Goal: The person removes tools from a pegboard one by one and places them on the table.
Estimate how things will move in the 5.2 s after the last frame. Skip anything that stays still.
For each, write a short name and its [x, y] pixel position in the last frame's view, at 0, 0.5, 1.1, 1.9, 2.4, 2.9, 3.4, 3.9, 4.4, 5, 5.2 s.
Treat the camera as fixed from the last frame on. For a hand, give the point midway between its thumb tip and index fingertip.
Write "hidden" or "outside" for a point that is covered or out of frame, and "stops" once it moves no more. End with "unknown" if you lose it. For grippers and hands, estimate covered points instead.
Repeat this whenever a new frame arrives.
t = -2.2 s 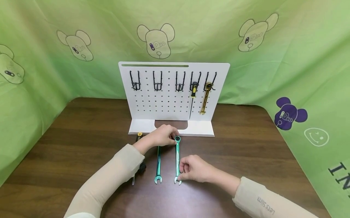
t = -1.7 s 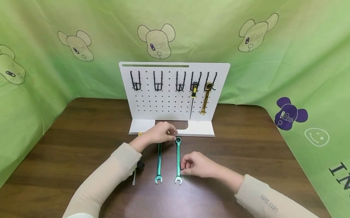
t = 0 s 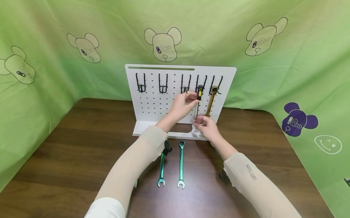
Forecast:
small yellow and black screwdriver: [198, 103] [199, 103] [199, 104] [200, 105] [200, 107] [202, 108] [203, 108] [204, 109] [205, 110] stops
right hand: [203, 122] [204, 126] [205, 127] [206, 128] [207, 130] [210, 132] [212, 134] [213, 135] [214, 136] stops

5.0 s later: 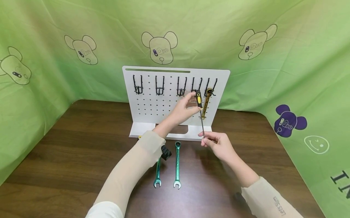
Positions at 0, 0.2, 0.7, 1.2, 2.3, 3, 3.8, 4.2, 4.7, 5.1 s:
small yellow and black screwdriver: [201, 112] [201, 112] [203, 112] [202, 113] [202, 117] [197, 134] [195, 151] [195, 153] stops
left hand: [209, 101] [209, 102] [210, 98] [209, 97] [213, 102] [209, 118] [205, 133] [205, 136] stops
right hand: [210, 138] [211, 137] [212, 139] [211, 140] [209, 141] [204, 162] [205, 178] stops

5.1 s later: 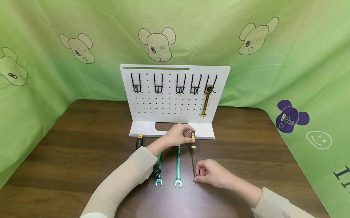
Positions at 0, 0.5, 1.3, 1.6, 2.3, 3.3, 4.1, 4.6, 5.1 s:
small yellow and black screwdriver: [194, 154] [193, 156] [198, 160] stops
left hand: [204, 136] [203, 138] [201, 142] [201, 137] [205, 109] [213, 99] [216, 100] [219, 99] [219, 98]
right hand: [205, 178] [206, 180] [207, 181] [211, 172] [226, 137] [216, 119] [214, 122] stops

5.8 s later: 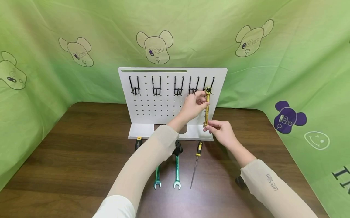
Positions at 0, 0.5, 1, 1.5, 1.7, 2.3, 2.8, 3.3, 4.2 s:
gold ratchet wrench: [207, 108] [208, 109] [210, 112] [210, 112] [211, 113] [212, 113] [215, 116] [217, 127] [220, 147]
left hand: [217, 99] [218, 100] [221, 102] [221, 103] [221, 103] [223, 103] [227, 108] [228, 118] [229, 130]
right hand: [215, 125] [216, 126] [218, 129] [218, 131] [218, 131] [218, 131] [220, 135] [223, 147] [229, 169]

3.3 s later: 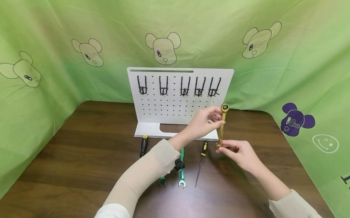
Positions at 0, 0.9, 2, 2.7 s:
gold ratchet wrench: [222, 127] [225, 148] [224, 161] [223, 163]
left hand: [233, 119] [234, 131] [232, 141] [229, 144]
right hand: [227, 148] [233, 169] [236, 183] [237, 184]

